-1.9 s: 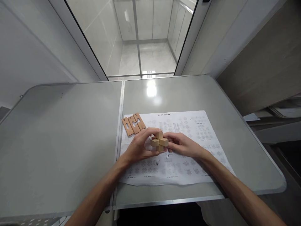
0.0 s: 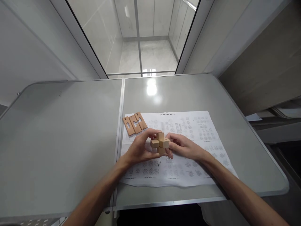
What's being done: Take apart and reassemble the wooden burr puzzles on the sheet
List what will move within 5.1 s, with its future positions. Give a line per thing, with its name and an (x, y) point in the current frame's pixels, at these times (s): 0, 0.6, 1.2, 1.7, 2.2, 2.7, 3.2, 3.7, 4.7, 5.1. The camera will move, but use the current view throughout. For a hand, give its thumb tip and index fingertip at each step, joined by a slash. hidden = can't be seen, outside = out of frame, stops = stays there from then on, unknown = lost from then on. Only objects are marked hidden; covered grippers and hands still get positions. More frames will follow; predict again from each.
light wooden notched puzzle piece: (161, 144) (163, 146) (161, 146) (156, 139) (158, 138) (157, 138) (157, 137) (155, 137) (156, 138) (154, 145)
left hand: (164, 154)/(160, 135) (167, 155)/(162, 136) (166, 156)/(159, 137) (164, 155)/(161, 138) (165, 155)/(161, 136) (166, 155)/(160, 140) (167, 153)/(159, 140) (168, 153)/(157, 140) (163, 149)/(159, 144) (160, 135)/(162, 140)
right hand: (166, 144)/(168, 149) (166, 141)/(171, 153) (165, 143)/(170, 154) (166, 145)/(168, 151) (164, 146)/(171, 151) (164, 145)/(173, 151) (164, 144)/(173, 150) (162, 145)/(170, 151) (161, 151)/(158, 139) (164, 150)/(164, 143)

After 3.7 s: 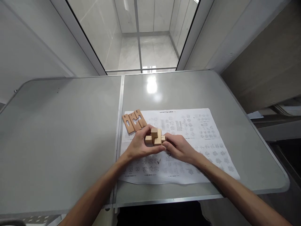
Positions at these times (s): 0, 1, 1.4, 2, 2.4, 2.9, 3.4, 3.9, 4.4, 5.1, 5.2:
light wooden notched puzzle piece: (158, 137) (161, 142) (163, 143) (166, 129) (165, 129) (165, 129) (163, 128) stops
light wooden puzzle piece marked 3: (156, 139) (155, 140) (156, 140) (158, 140) (159, 137) (160, 135) (162, 135) (162, 135) (162, 135) (163, 133) (164, 131)
light wooden notched puzzle piece: (154, 134) (155, 136) (154, 143) (153, 140) (155, 138) (155, 134) (158, 135) (159, 139) (158, 139) (159, 136) (159, 136)
left hand: (168, 151)/(156, 138) (162, 147)/(158, 141) (160, 133)/(162, 138) (154, 128)/(160, 135) (155, 128)/(160, 132) (157, 130)/(160, 130) (161, 134)/(160, 131) (158, 132)/(160, 133) (158, 131)/(161, 134) (160, 135)/(163, 134) (160, 135)/(163, 135)
right hand: (162, 143)/(170, 148) (161, 149)/(158, 136) (163, 148)/(164, 141) (165, 132)/(171, 133) (165, 131)/(171, 132) (164, 131)/(170, 131) (168, 136)/(168, 138) (166, 139)/(167, 140) (165, 139)/(163, 136) (167, 137)/(168, 137) (168, 136)/(170, 137)

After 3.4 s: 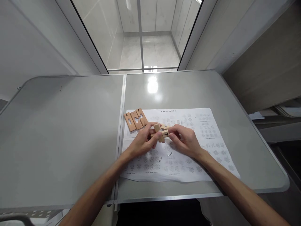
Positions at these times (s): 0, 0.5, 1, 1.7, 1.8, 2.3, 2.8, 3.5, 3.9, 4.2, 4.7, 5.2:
light wooden notched puzzle piece: (164, 127) (164, 127) (164, 127) (164, 127) (164, 127) (164, 127) (164, 127) (164, 127) (164, 128) (164, 130) (163, 137) (156, 130)
light wooden puzzle piece marked 3: (163, 133) (163, 133) (163, 134) (165, 131) (165, 130) (169, 121) (165, 122) (164, 123) (165, 123) (164, 125) (163, 132) (153, 127)
light wooden notched puzzle piece: (159, 133) (160, 137) (159, 137) (161, 134) (161, 134) (159, 133) (163, 140) (165, 140) (164, 138) (164, 138) (161, 142) (156, 135)
left hand: (162, 132)/(162, 129) (159, 130)/(162, 132) (160, 129)/(162, 132) (161, 133)/(165, 132) (161, 133)/(165, 133) (161, 132)/(161, 134) (163, 136)/(165, 138) (166, 138)/(163, 137) (164, 137)/(161, 136) (163, 136)/(160, 133) (168, 145)/(165, 131) (161, 134)/(155, 126)
right hand: (169, 134)/(169, 136) (167, 137)/(168, 138) (167, 137)/(165, 134) (168, 135)/(169, 135) (169, 134)/(171, 136) (175, 123)/(177, 126) (171, 126)/(173, 128) (171, 126)/(172, 126) (172, 126)/(171, 125) (171, 127)/(170, 127) (169, 130)/(166, 131) (171, 126)/(170, 127)

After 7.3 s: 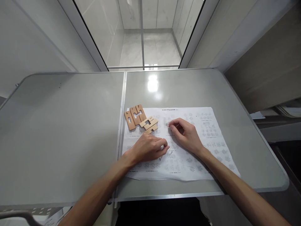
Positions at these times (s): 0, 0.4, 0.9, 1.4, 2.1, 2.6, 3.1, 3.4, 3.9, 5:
brown wooden slat with closed slot: (130, 121) (130, 121) (130, 121) (130, 121) (130, 121) (130, 121) (132, 121) (132, 121) (135, 121) (125, 127)
brown wooden slat with C notch: (135, 116) (135, 116) (135, 116) (135, 116) (135, 116) (135, 116) (136, 112) (136, 118) (137, 118) (131, 123)
brown notched wooden slat marked 3: (141, 113) (141, 113) (141, 113) (141, 113) (141, 113) (141, 113) (145, 115) (143, 118) (143, 118) (139, 120)
left hand: (167, 145)/(162, 149) (167, 145)/(162, 149) (166, 145)/(161, 149) (167, 145)/(161, 149) (165, 143)/(160, 148) (128, 109)/(130, 110) (139, 117)/(142, 109) (143, 122)/(142, 109) (143, 121)/(140, 109) (138, 128)/(131, 111)
right hand: (172, 126)/(170, 127) (172, 126)/(170, 128) (172, 126)/(170, 128) (172, 126)/(171, 128) (172, 126)/(170, 127) (172, 127)/(169, 128) (172, 127)/(169, 129) (171, 128)/(168, 129) (171, 128)/(168, 129) (167, 135)/(164, 137)

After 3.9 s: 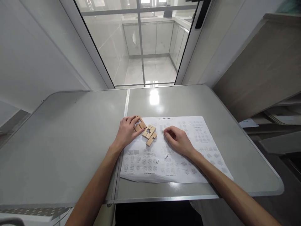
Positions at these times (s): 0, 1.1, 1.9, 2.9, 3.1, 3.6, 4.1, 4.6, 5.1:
brown wooden slat with closed slot: (136, 127) (127, 132) (133, 152) (159, 161) (158, 159) (155, 153) stops
brown wooden slat with C notch: (138, 126) (132, 130) (141, 148) (165, 157) (165, 156) (163, 152) stops
brown notched wooden slat marked 3: (142, 124) (138, 126) (148, 145) (171, 154) stops
left hand: (143, 129)/(141, 119) (139, 133)/(133, 119) (147, 156)/(144, 132) (173, 167)/(173, 142) (171, 168)/(171, 140) (160, 164)/(158, 139) (158, 163)/(156, 141) stops
right hand: (166, 133)/(164, 135) (163, 139)/(161, 141) (157, 140)/(147, 141) (179, 156)/(176, 150) (179, 155)/(175, 150) (176, 156)/(172, 151) (175, 156)/(171, 154) (176, 155)/(171, 153) (174, 154)/(173, 148)

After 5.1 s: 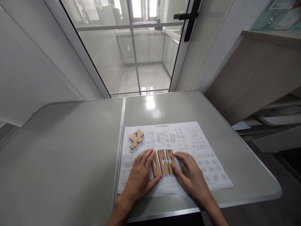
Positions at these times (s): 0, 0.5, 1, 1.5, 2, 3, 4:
brown wooden slat with closed slot: (156, 164) (155, 165) (154, 165) (157, 169) (157, 168) (164, 178) (160, 169)
brown notched wooden slat marked 3: (171, 161) (172, 160) (173, 157) (168, 167) (168, 173) (165, 178) (165, 170)
left hand: (159, 174)/(157, 152) (160, 175)/(158, 152) (161, 177)/(152, 151) (163, 193)/(152, 153) (163, 191)/(152, 153) (166, 208)/(159, 159) (165, 195)/(157, 154)
right hand: (174, 164)/(173, 157) (172, 162)/(174, 153) (174, 158)/(171, 158) (170, 167)/(164, 170) (169, 170)/(163, 176) (168, 174)/(161, 181) (175, 166)/(168, 170)

